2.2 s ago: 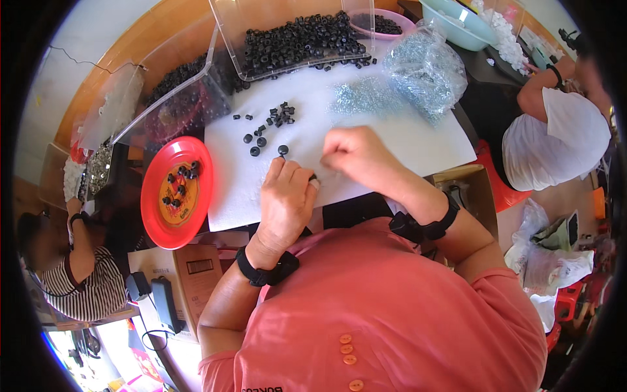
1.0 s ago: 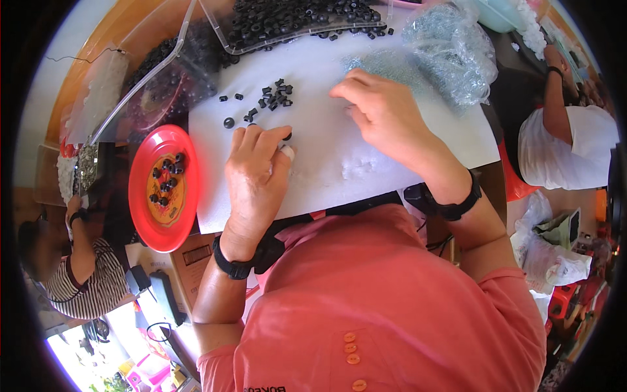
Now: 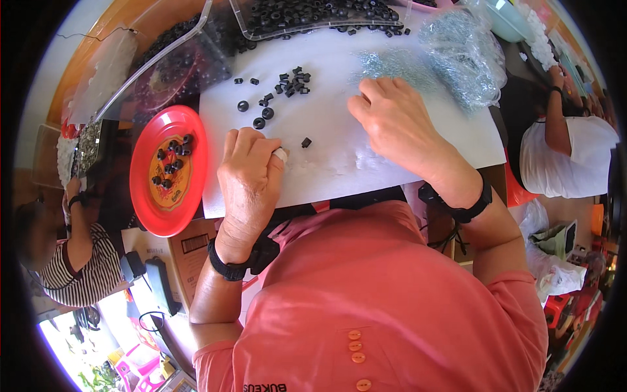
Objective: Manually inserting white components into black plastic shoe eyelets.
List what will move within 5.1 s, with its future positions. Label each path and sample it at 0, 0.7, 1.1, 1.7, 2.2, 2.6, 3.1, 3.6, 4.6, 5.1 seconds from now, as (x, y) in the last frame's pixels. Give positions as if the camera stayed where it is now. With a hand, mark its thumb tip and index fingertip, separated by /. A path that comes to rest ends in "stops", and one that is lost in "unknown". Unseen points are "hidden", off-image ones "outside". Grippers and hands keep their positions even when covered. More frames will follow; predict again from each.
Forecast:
black plastic eyelet ring: (293, 136) (275, 155) (276, 156) (270, 154) (254, 153) (262, 155) (276, 143) (286, 144) (281, 148) (274, 148)
small black plastic insert: (307, 143) (307, 143) (307, 143) (307, 143) (307, 143) (305, 146) (304, 150) (280, 134) (274, 141) (269, 143)
tiny metal spring: hidden (297, 147) (284, 157) hidden hidden hidden hidden hidden hidden hidden
left hand: (271, 156)/(276, 144) (277, 162)/(280, 144) (271, 159)/(279, 143) (263, 151)/(277, 141) (247, 155)/(262, 135) (256, 154)/(269, 138) (274, 145)/(284, 127) (284, 145)/(291, 131) (280, 148)/(286, 137) (276, 146)/(280, 135)
right hand: (364, 116)/(364, 113) (310, 146)/(299, 141) (293, 156)/(285, 145) (279, 150)/(284, 140) (322, 136)/(326, 133) (318, 148)/(318, 145) (320, 150)/(318, 147) (296, 129)/(298, 124) (290, 138)/(290, 132) (283, 140)/(283, 135)

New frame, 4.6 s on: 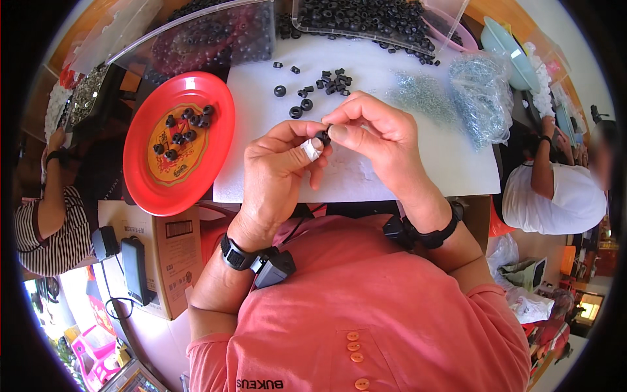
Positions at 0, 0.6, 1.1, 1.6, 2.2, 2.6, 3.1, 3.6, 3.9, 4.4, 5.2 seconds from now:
black plastic eyelet ring: (322, 138) (316, 136) (313, 138) (314, 139) (318, 140) (324, 140) (331, 152) (341, 149) hidden hidden hidden
small black plastic insert: (328, 128) (321, 129) (319, 133) (323, 132) (328, 138) (332, 142) (336, 147) hidden hidden hidden hidden
left hand: (317, 139)/(322, 129) (311, 136)/(315, 127) (311, 140)/(314, 132) (311, 140)/(310, 132) (315, 140)/(316, 133) (317, 135)/(323, 129) (327, 150)/(333, 157) (322, 162)/(328, 144) (324, 168)/(344, 148) (322, 155)/(343, 137) (332, 140)/(340, 131)
right hand: (333, 131)/(332, 125) (325, 130)/(325, 126) (324, 133)/(329, 131) (330, 138)/(333, 131) (333, 147)/(342, 142) (324, 148)/(339, 140) (331, 163)/(346, 144) (342, 151)/(351, 136) (347, 148)/(348, 146) (352, 139)/(350, 134) (347, 131)/(349, 130)

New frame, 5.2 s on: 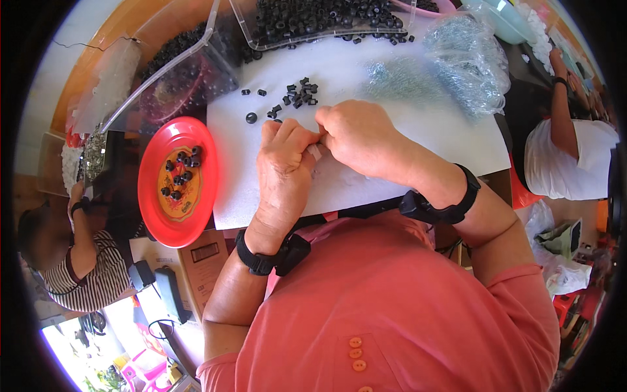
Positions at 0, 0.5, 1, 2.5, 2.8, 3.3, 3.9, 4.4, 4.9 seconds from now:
black plastic eyelet ring: hidden (317, 144) hidden (199, 171) stops
black plastic eyelet ring: hidden hidden hidden (264, 130) (273, 146) (297, 155) (284, 160) (288, 168) (289, 167)
tiny metal spring: hidden hidden hidden hidden (324, 137) (306, 145) hidden hidden hidden
left hand: (314, 151)/(317, 142) (313, 155)/(312, 149) (312, 155)/(300, 102) (269, 143)/(262, 127) (279, 151)/(272, 140) (305, 163)/(301, 144) (291, 165)/(294, 153) (294, 175)/(301, 155) (297, 174)/(300, 157)
right hand: (326, 139)/(330, 136) (331, 148)/(333, 142) (402, 106)/(402, 88) (335, 130)/(334, 125) (332, 136)/(327, 132) (309, 148)/(309, 141) (312, 164)/(303, 153) (293, 109)/(285, 105) (332, 120)/(331, 117)

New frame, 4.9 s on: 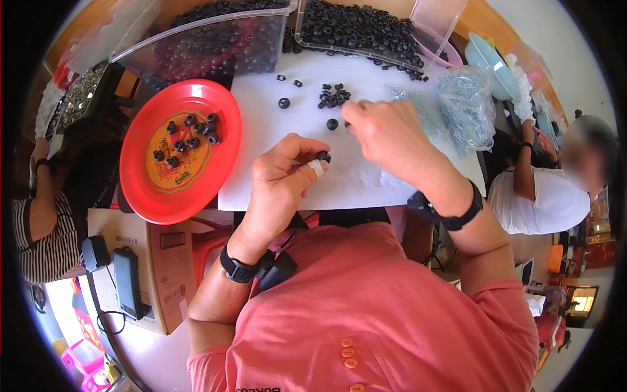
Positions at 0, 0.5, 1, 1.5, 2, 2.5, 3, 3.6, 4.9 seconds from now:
black plastic eyelet ring: (323, 158) (319, 158) (317, 157) (316, 157) (317, 157) (315, 156) (335, 154) (331, 153) (331, 159)
small black plastic insert: (347, 124) (360, 140) (357, 141) (355, 142) (359, 147) (359, 148) (360, 149) (340, 146) hidden
left hand: (322, 168)/(328, 153) (315, 166)/(321, 152) (313, 163)/(319, 150) (313, 165)/(318, 149) (315, 166)/(320, 151) (310, 164)/(318, 147) (330, 158)/(336, 143) (329, 157)/(331, 147) (328, 160)/(328, 152)
right hand: (357, 128)/(357, 125) (370, 147)/(366, 140) (369, 144)/(370, 141) (365, 149)/(365, 146) (367, 150)/(366, 146) (360, 153)/(363, 150) (361, 152)/(366, 148) (344, 147)/(349, 144) (341, 163)/(351, 158)

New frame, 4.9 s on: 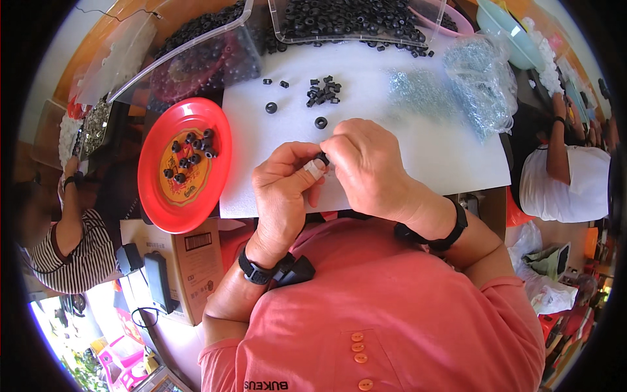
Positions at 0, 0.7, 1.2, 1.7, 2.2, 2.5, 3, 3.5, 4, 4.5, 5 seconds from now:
black plastic eyelet ring: (321, 159) (328, 159) (329, 177) (301, 178) (315, 172) (317, 171) (319, 170) (317, 170) (286, 167) (191, 192) (191, 192)
left hand: (321, 159)/(321, 151) (320, 163)/(327, 160) (323, 174)/(329, 176) (286, 195)/(295, 178) (303, 184)/(307, 175) (309, 175)/(310, 166) (304, 178)/(309, 168) (305, 181)/(309, 172) (279, 175)/(276, 167) (299, 147)/(299, 130) (314, 136)/(317, 125)
right hand: (332, 162)/(339, 156) (329, 160)/(342, 157) (322, 186)/(336, 169) (304, 179)/(309, 171) (324, 170)/(320, 170) (328, 162)/(329, 161) (327, 165)/(332, 164) (323, 165)/(329, 163) (343, 167)/(345, 162) (398, 119)/(390, 108) (380, 136)/(381, 131)

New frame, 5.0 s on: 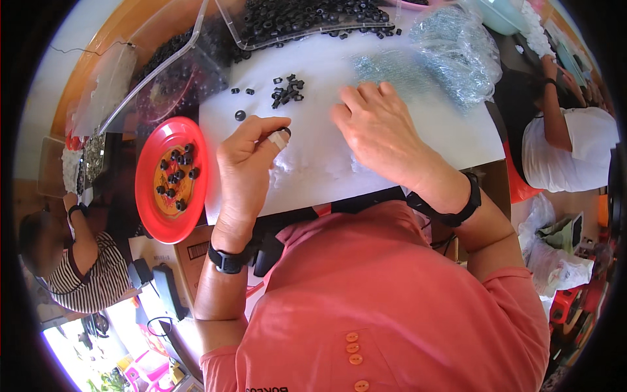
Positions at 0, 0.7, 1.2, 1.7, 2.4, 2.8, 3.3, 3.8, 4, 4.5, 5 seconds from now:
black plastic eyelet ring: (285, 132) (289, 153) (296, 153) (286, 156) (292, 159) (285, 159) (284, 164) (291, 151) (289, 151) (284, 155) (278, 158)
small black plastic insert: (250, 91) (250, 91) (250, 91) (250, 91) (275, 96) (329, 132) (315, 134) (299, 137) (290, 141) (281, 146) (278, 151)
tiny metal spring: hidden (326, 121) (291, 140) hidden hidden hidden hidden hidden hidden hidden hidden
left hand: (281, 137)/(283, 126) (284, 155)/(292, 140) (298, 156)/(299, 148) (285, 160)/(289, 152) (292, 166)/(299, 152) (285, 165)/(291, 150) (282, 169)/(289, 153) (289, 155)/(295, 143) (288, 154)/(293, 143) (282, 158)/(287, 146) (278, 161)/(281, 152)
right hand: (350, 125)/(350, 120) (328, 125)/(325, 121) (298, 140)/(299, 134) (303, 151)/(297, 146) (281, 93)/(280, 89) (343, 131)/(337, 125) (343, 147)/(338, 140) (305, 137)/(304, 132) (294, 139)/(293, 135) (285, 142)/(286, 136) (283, 147)/(288, 144)

